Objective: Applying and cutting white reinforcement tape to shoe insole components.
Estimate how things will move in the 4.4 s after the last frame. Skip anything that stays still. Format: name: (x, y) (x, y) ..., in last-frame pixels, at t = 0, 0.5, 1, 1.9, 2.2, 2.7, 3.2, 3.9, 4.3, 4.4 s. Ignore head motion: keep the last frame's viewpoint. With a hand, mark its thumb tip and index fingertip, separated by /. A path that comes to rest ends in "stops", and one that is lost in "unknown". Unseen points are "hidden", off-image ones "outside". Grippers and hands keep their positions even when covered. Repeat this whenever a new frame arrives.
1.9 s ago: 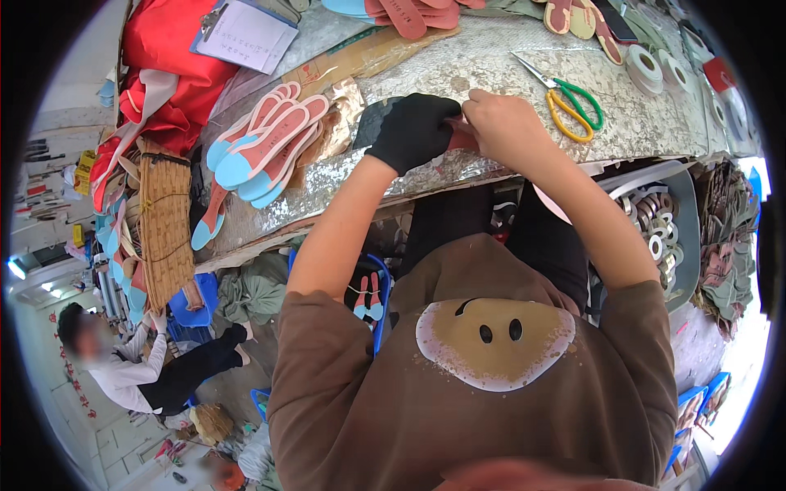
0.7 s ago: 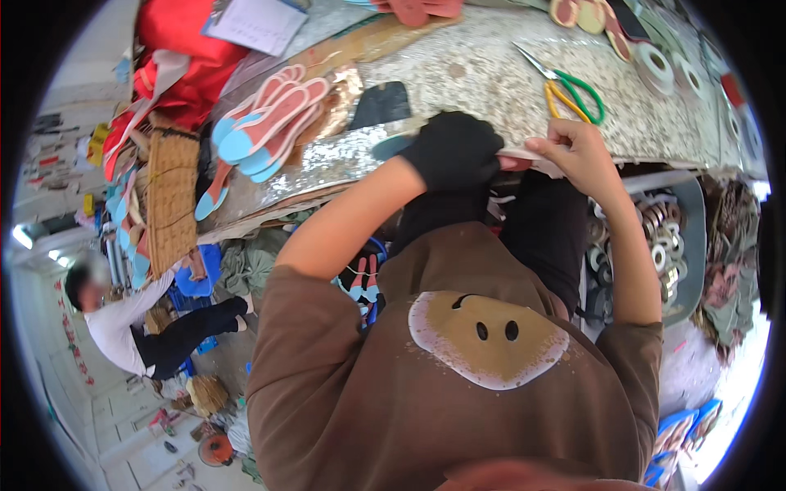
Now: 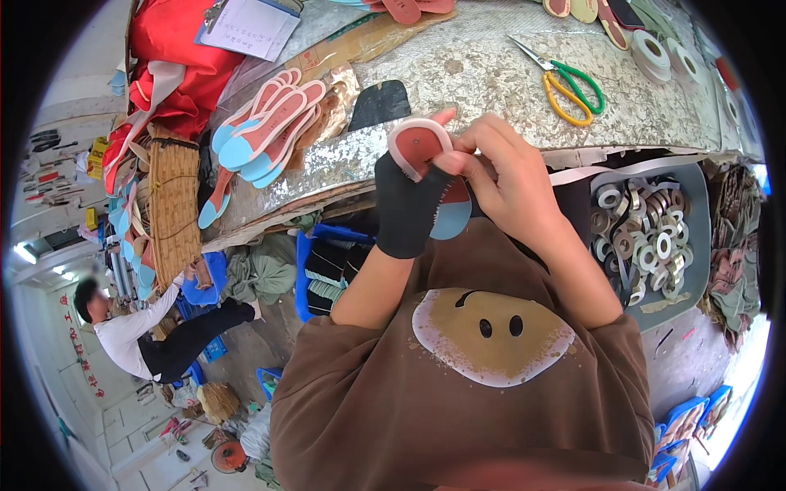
red insole with blue toe: (438, 174) (444, 187) (404, 188) (265, 217) (318, 167) (346, 141) (416, 215) (370, 178) (378, 175) (389, 175)
scissors with green and yellow handles: (558, 77) (558, 77) (558, 77) (558, 77) (558, 77) (524, 179) (537, 168) (550, 156) (553, 77) (553, 77)
long white tape strip: (571, 176) (569, 181) (573, 186) (582, 253) (507, 214) (464, 195) (528, 200) (554, 205) stops
left hand: (440, 140)/(448, 135) (440, 147)/(443, 146) (458, 170)/(448, 155) (251, 213)/(291, 201) (312, 159)/(339, 154) (361, 132)/(372, 136) (427, 173)/(413, 151) (390, 173)/(411, 174) (385, 161)/(398, 159) (386, 163)/(400, 161)
right hand: (458, 156)/(463, 148) (474, 192)/(485, 188) (486, 182)/(481, 176) (608, 250)/(615, 259) (589, 140)/(592, 120) (523, 191)/(523, 140) unknown

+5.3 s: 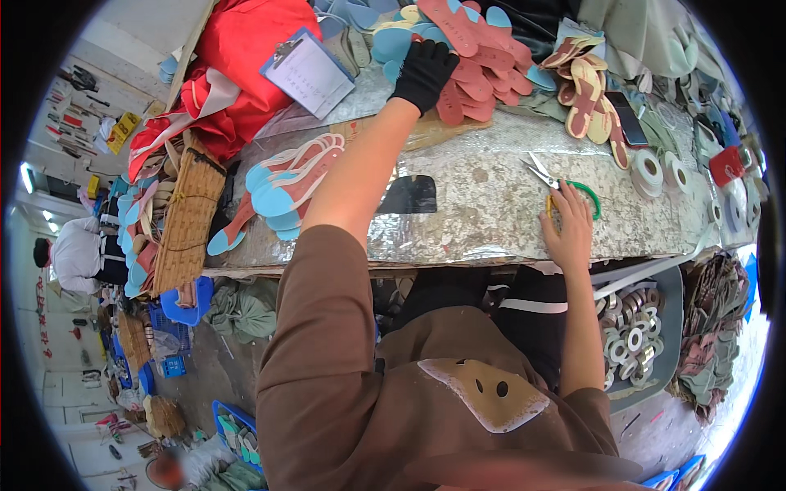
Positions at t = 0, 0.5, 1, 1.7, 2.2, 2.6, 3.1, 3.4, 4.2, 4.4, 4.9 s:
red insole with blue toe: hidden hidden (449, 113) (447, 219) (447, 219) (447, 219) (447, 219) (447, 219) (452, 221) (465, 221) (480, 230)
red insole with blue toe: hidden (495, 133) (508, 175) stops
red insole with blue toe: hidden (461, 115) (490, 145) stops
long white tape strip: (534, 307) (534, 307) (534, 307) (551, 310) (572, 315) (511, 364) (474, 348) (500, 332) (480, 300) (496, 308) (485, 307)
left hand: (443, 70)/(457, 52) (468, 139)/(459, 92) (461, 142)/(447, 107) (525, 310)/(522, 299) (444, 327)/(433, 321) (385, 325)/(384, 315) (341, 279)/(339, 275) (324, 289)/(320, 284) (421, 202)/(416, 191) (427, 212)/(426, 206) (449, 216)/(451, 193)
right hand: (548, 216)/(557, 191) (547, 213)/(557, 191) (550, 212)/(561, 195) (557, 293)/(562, 287) (668, 298)/(671, 287) (642, 407)/(650, 397) (635, 426)/(644, 415) (656, 365)/(661, 363) (464, 270)/(463, 273) (472, 256)/(470, 254) (468, 208)/(465, 203)

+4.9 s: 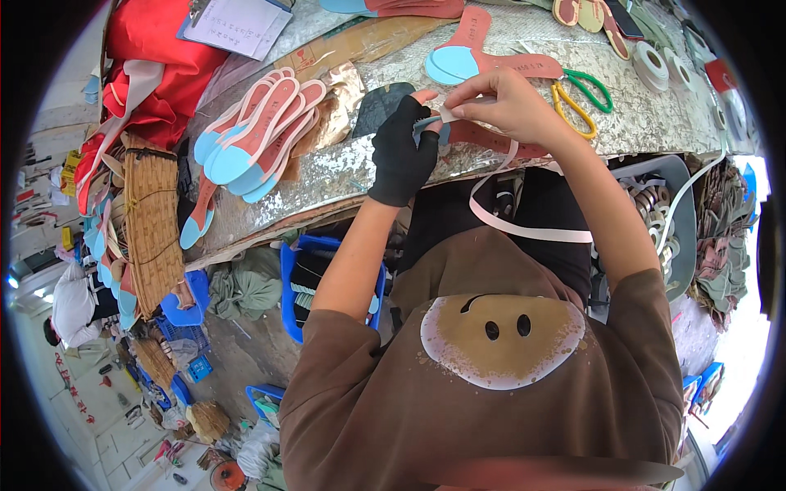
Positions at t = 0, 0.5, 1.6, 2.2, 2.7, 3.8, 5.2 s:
red insole with blue toe: (476, 135) (477, 134) (496, 139) (520, 146) (511, 187) (454, 202) (402, 225)
long white tape strip: (516, 230) (505, 234) (537, 235) (552, 234) (566, 238) (603, 251) (594, 238)
left hand: (437, 124)/(433, 96) (448, 121)/(447, 111) (476, 131)/(477, 129) (508, 146)/(509, 142) (526, 196)/(496, 186) (445, 153)/(454, 160) (391, 222)/(439, 225)
right hand: (459, 111)/(453, 106) (469, 105)/(473, 96) (516, 126)/(518, 124) (547, 138)/(555, 136) (552, 165)/(576, 174) (471, 195)/(481, 190) (481, 240)/(477, 230)

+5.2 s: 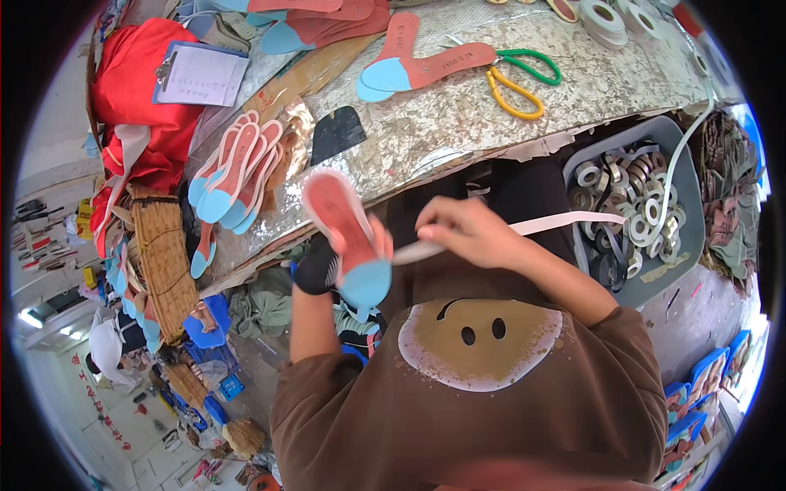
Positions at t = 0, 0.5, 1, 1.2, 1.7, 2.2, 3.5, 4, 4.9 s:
red insole with blue toe: (350, 239) (347, 197) (346, 186) (359, 172) (427, 253) (407, 198) (318, 174) (228, 195) (228, 195)
red insole with blue toe: (427, 69) (427, 69) (427, 69) (427, 69) (427, 69) (427, 69) (427, 69) (433, 70) (402, 137)
scissors with green and yellow handles: (507, 70) (516, 69) (595, 100) (533, 234) (472, 236) (550, 85) (545, 64) stops
long white tape strip: (540, 225) (493, 227) (472, 226) (479, 219) (528, 226) (523, 231) (522, 230) (545, 229) (454, 208)
left hand: (322, 242)/(378, 236) (321, 176)/(363, 183) (339, 169)/(366, 172) (367, 164)/(377, 164) (437, 222)/(418, 207) (416, 194)/(411, 188) (289, 168)/(315, 171) (410, 92)/(394, 65) (377, 148)/(366, 137)
right hand: (423, 243)/(423, 234) (543, 87)/(527, 59) (614, 124)/(609, 90) (517, 261)/(515, 176) (461, 273)/(464, 220) (560, 110)/(558, 77) (433, 215)/(436, 214) (430, 211)/(436, 196) (431, 192)/(425, 194)

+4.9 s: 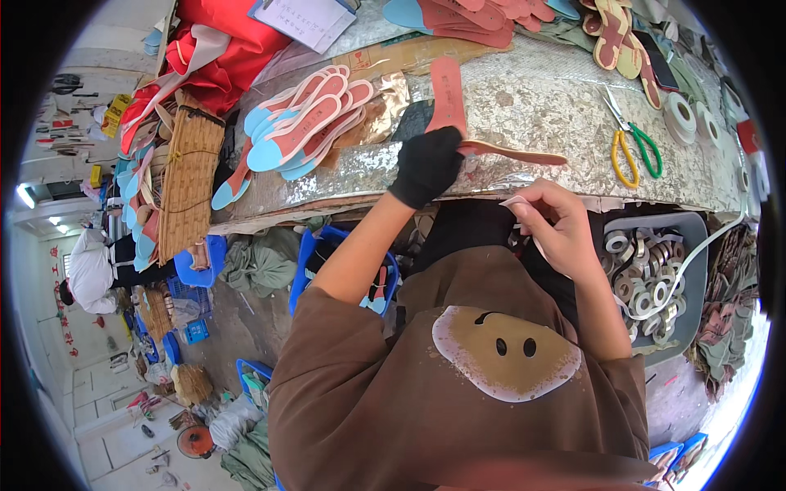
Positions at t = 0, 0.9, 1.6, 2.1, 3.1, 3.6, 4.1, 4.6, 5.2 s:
red insole with blue toe: (494, 150) (509, 153) (501, 160) (508, 163) (530, 172) (539, 175) (523, 206) (482, 205) (485, 221)
long white tape strip: (531, 231) (578, 231) (579, 243) (586, 223) (617, 259) (698, 245) (562, 203) (596, 265) (593, 261)
left hand: (465, 150)/(459, 136) (488, 153)/(480, 136) (483, 147)/(479, 120) (480, 148)/(479, 142) (506, 161)/(511, 158) (533, 174)/(529, 167) (519, 217)/(505, 203) (476, 173)/(482, 160) (487, 184)/(490, 184)
right hand: (518, 209)/(509, 209) (505, 129)/(499, 112) (493, 142)/(487, 135) (509, 147)/(512, 140) (553, 164)/(552, 158) (571, 172)/(573, 167) (572, 201)/(586, 213) (497, 192)/(506, 187) (505, 225)/(520, 223)

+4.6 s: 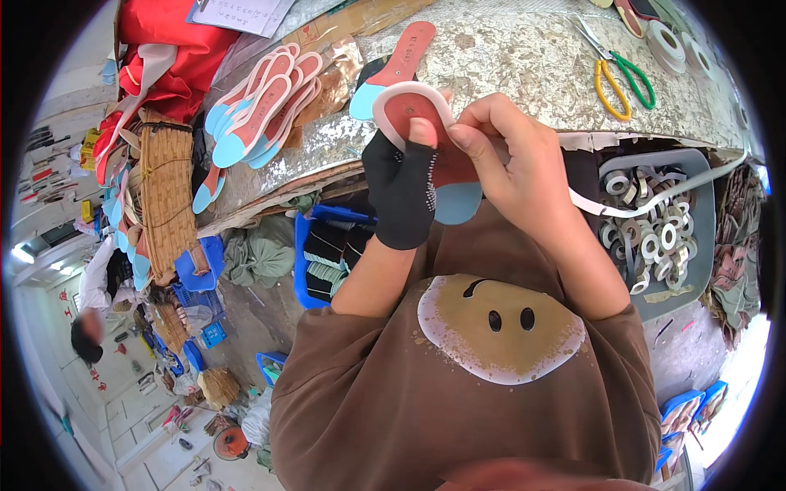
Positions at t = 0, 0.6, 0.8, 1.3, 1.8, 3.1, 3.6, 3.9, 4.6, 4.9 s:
red insole with blue toe: (440, 153) (454, 172) (437, 152) (446, 141) (336, 175) (453, 207) (407, 145) (391, 145) (305, 110) (261, 117)
scissors with green and yellow handles: (614, 68) (614, 68) (614, 68) (614, 68) (614, 68) (503, 206) (557, 59) (566, 45) stops
long white tape strip: (589, 206) (588, 203) (596, 202) (599, 197) (518, 193) (551, 163) (548, 162) (577, 165) (581, 168) (589, 171)
left hand: (427, 118)/(435, 104) (448, 130)/(454, 130) (480, 158)/(480, 148) (490, 153)/(490, 137) (324, 176)/(371, 168) (457, 181)/(459, 155) (441, 146)/(436, 137) (426, 150)/(420, 136) (305, 100)/(299, 95) (338, 67)/(312, 51)
right hand: (457, 136)/(467, 129) (481, 174)/(497, 170) (493, 160)/(492, 152) (489, 155)/(501, 163) (566, 145)/(570, 122) (493, 233)/(497, 187) (572, 99)/(571, 61) (481, 174)/(480, 164) (506, 174)/(511, 176) (531, 180)/(533, 172)

